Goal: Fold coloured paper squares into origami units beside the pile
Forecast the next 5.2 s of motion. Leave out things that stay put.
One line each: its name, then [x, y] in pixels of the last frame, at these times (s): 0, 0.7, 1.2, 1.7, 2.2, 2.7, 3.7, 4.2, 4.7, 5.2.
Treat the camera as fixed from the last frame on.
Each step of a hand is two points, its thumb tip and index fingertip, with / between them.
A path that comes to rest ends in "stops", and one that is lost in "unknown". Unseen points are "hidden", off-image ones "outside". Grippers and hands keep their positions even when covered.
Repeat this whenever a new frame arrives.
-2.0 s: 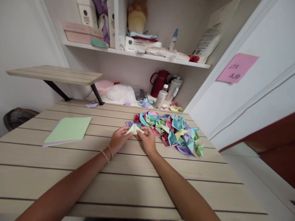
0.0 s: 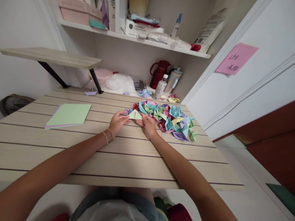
light green folded origami paper: [135, 115] [132, 127] [132, 120] [133, 121] [133, 122] [133, 122] [131, 121] [131, 124] [133, 121] [134, 119]
left hand: [131, 118]/[127, 114] [133, 126]/[134, 121] [130, 117]/[132, 118] [130, 118]/[129, 119] [131, 121]/[131, 121] [131, 121]/[132, 118] [131, 118]/[129, 120] [130, 118]/[129, 122] [132, 120]/[130, 115] [132, 121]/[133, 117]
right hand: [142, 116]/[140, 114] [136, 120]/[136, 120] [136, 120]/[135, 120] [135, 122]/[135, 120] [135, 124]/[133, 121] [137, 121]/[135, 117] [131, 124]/[135, 126] [130, 124]/[133, 127] [137, 119]/[136, 118] [139, 121]/[136, 117]

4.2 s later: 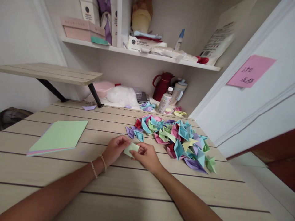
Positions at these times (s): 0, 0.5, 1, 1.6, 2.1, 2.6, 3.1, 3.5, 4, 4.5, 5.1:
light green folded origami paper: [132, 149] [135, 145] [136, 143] [135, 147] [136, 146] [136, 149] [135, 153] [134, 155] [134, 155] [135, 143] [135, 137]
left hand: [131, 141]/[129, 146] [133, 145]/[132, 136] [133, 146]/[135, 140] [132, 143]/[133, 144] [133, 145]/[134, 137] [134, 148]/[138, 143] [136, 150]/[136, 150] [135, 148]/[133, 152] [136, 149]/[134, 151] [130, 141]/[130, 139] [134, 144]/[133, 143]
right hand: [131, 151]/[134, 153] [139, 142]/[138, 140] [142, 147]/[138, 139] [140, 147]/[138, 144] [142, 144]/[141, 139] [140, 146]/[141, 145] [137, 150]/[137, 145] [137, 150]/[135, 148] [135, 153]/[137, 147] [134, 153]/[137, 144] [140, 147]/[140, 141]

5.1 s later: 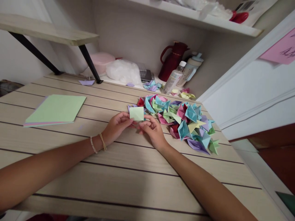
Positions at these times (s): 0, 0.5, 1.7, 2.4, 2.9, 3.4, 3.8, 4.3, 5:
light green folded origami paper: [136, 114] [137, 121] [138, 122] [134, 122] [135, 126] [136, 122] [136, 122] [138, 124] [138, 129]
left hand: [134, 121]/[134, 120] [135, 123]/[134, 119] [136, 127]/[137, 119] [136, 126]/[135, 122] [136, 124]/[134, 126] [135, 121]/[136, 121] [135, 122]/[136, 121] [137, 126]/[134, 128] [136, 127]/[138, 132]
right hand: [142, 125]/[142, 119] [141, 124]/[139, 120] [141, 124]/[141, 121] [142, 122]/[139, 122] [142, 123]/[142, 129] [142, 123]/[140, 121] [141, 126]/[139, 123] [141, 129]/[140, 122] [142, 131]/[137, 128]

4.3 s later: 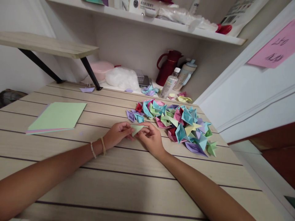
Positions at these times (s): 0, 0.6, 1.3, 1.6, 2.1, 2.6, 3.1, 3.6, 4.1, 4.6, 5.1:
left hand: [135, 130]/[133, 132] [134, 132]/[137, 136] [133, 131]/[138, 125] [135, 137]/[141, 127] [134, 134]/[142, 127] [133, 130]/[137, 121] [132, 130]/[136, 122] [134, 128]/[134, 121] [134, 129]/[136, 124] [134, 130]/[134, 131] [132, 128]/[133, 126]
right hand: [139, 133]/[138, 126] [140, 135]/[136, 132] [139, 133]/[138, 127] [138, 134]/[137, 127] [135, 135]/[139, 130] [139, 131]/[135, 127] [139, 131]/[135, 127] [137, 131]/[139, 121] [135, 132]/[137, 125] stops

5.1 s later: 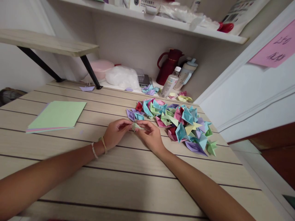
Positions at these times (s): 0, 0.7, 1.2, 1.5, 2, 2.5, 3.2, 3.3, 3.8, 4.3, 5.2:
light green folded origami paper: [136, 126] [133, 131] [133, 131] [132, 131] [132, 132] [132, 131] [131, 133] [132, 133] [137, 125] [136, 126] [139, 126]
right hand: [137, 130]/[138, 124] [138, 129]/[137, 128] [138, 131]/[136, 130] [138, 131]/[137, 132] [137, 132]/[137, 133] [138, 131]/[137, 128] [136, 133]/[136, 132] [136, 133]/[135, 133] [142, 127]/[141, 127] [138, 130]/[140, 130] [140, 128]/[151, 127]

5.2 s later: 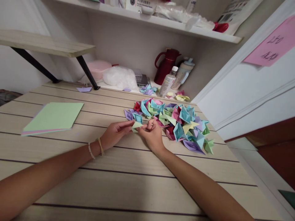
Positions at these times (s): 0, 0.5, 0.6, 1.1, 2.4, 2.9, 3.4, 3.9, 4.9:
light green folded origami paper: [136, 126] [134, 127] [132, 126] [134, 127] [132, 124] [132, 125] [131, 127] [130, 128] [134, 128]
left hand: [132, 129]/[135, 121] [133, 133]/[134, 127] [132, 130]/[132, 126] [132, 128]/[129, 126] [131, 129]/[133, 121] [131, 129]/[133, 122] [131, 132]/[132, 125] stops
right hand: [138, 129]/[149, 127] [136, 131]/[142, 128] [134, 133]/[139, 125] [137, 131]/[144, 123] [139, 131]/[136, 129] [138, 132]/[134, 129] [136, 132]/[133, 132] [135, 134]/[132, 131] [136, 130]/[136, 129]

